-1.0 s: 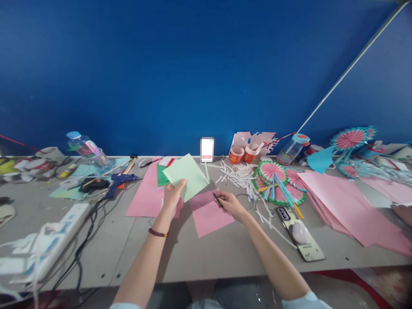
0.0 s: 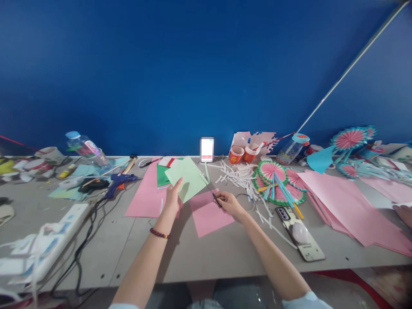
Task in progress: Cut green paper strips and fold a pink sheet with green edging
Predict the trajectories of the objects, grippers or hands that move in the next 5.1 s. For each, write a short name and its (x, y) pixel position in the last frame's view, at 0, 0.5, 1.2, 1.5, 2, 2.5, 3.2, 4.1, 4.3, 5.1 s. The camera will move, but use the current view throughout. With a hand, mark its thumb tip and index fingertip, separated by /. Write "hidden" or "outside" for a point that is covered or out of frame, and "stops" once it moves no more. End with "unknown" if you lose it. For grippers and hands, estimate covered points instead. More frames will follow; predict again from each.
light green paper sheet: (186, 177) (186, 177) (189, 179) (193, 180) (195, 182) stops

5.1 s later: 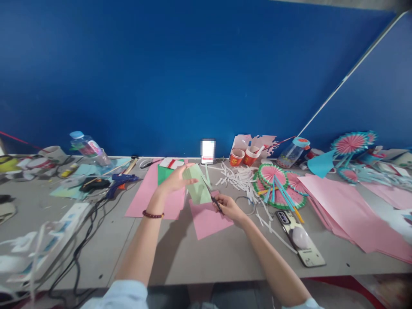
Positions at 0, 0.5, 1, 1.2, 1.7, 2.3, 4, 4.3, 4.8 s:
light green paper sheet: (197, 184) (191, 185) (195, 189) (197, 190) (199, 192) (200, 190) (193, 185) (170, 161) (198, 178)
black-handled scissors: (214, 199) (214, 201) (216, 200) (216, 200) (217, 200) (217, 200) (219, 195) (222, 193) (224, 193)
left hand: (196, 182)/(194, 167) (194, 179)/(192, 176) (202, 182)/(198, 182) (204, 183)/(200, 184) (205, 184)/(201, 184) (205, 184)/(200, 184) (192, 177)/(188, 176) (157, 158)/(156, 158) (195, 171)/(194, 173)
right hand: (212, 204)/(215, 206) (211, 206)/(215, 207) (212, 202)/(215, 206) (212, 201)/(214, 205) (213, 200)/(215, 204) (213, 201)/(215, 204) (216, 196)/(217, 199) (219, 193)/(220, 197) (221, 192)/(221, 196)

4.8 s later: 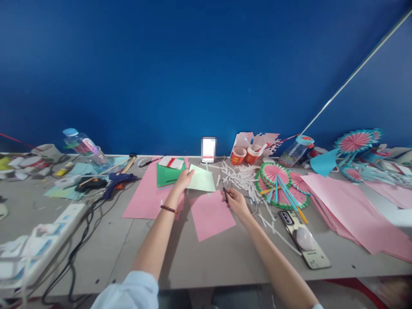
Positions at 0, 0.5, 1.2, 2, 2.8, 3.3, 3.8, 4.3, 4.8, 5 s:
light green paper sheet: (200, 179) (162, 166) (162, 170) stops
black-handled scissors: (225, 192) (223, 192) (224, 192) (229, 188) (234, 187) (238, 184) (229, 188) (223, 194) stops
dark green paper sheet: (168, 175) (168, 175) (182, 172) (187, 174) (213, 184) (216, 178) (203, 166) stops
left hand: (195, 170)/(194, 172) (156, 168)/(151, 162) (181, 178)/(183, 179) (186, 162)/(187, 161) (205, 167)/(208, 168) (217, 176)/(215, 178) (200, 163)/(201, 163) (198, 161)/(199, 160) (201, 163)/(202, 163) (202, 163)/(202, 162)
right hand: (222, 192)/(222, 195) (220, 192)/(222, 196) (221, 192)/(221, 196) (222, 192)/(224, 191) (226, 190)/(231, 188) (229, 188)/(234, 188) (225, 192)/(226, 193) (220, 197)/(221, 195) stops

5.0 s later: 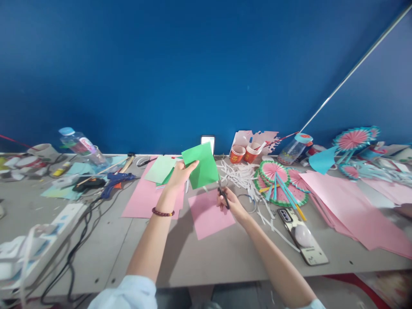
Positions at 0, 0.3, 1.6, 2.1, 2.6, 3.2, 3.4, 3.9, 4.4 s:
left hand: (200, 162)/(201, 161) (200, 163)/(200, 163) (199, 162)/(198, 163) (199, 162)/(197, 164) (198, 162)/(198, 163) (199, 162)/(197, 165) (199, 162)/(198, 164) (199, 163)/(200, 164) (204, 168)/(201, 171)

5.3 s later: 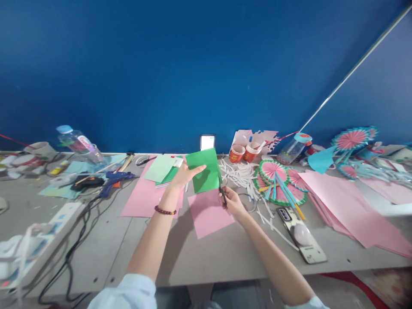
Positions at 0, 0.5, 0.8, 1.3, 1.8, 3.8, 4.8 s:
dark green paper sheet: (204, 170) (204, 170) (204, 170) (204, 170) hidden (206, 177) (201, 187)

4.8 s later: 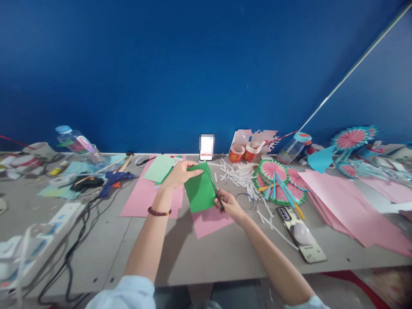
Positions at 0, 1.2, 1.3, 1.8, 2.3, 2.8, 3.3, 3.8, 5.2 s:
dark green paper sheet: (200, 187) (202, 192) (202, 192) (202, 192) (201, 191) (202, 191) (202, 190) (201, 186) (186, 167)
left hand: (204, 171)/(203, 170) (209, 177)/(207, 177) (210, 177)/(208, 176) (209, 177)/(207, 177) (208, 175)/(205, 178) (210, 177)/(207, 180) (210, 176)/(203, 182) (205, 170)/(202, 172) (184, 154)/(183, 155)
right hand: (213, 198)/(218, 200) (214, 198)/(219, 199) (214, 197)/(219, 199) (214, 198)/(219, 199) (213, 198)/(219, 198) (214, 198)/(219, 199) (213, 198)/(219, 198) (220, 191)/(217, 198) (217, 193)/(214, 197)

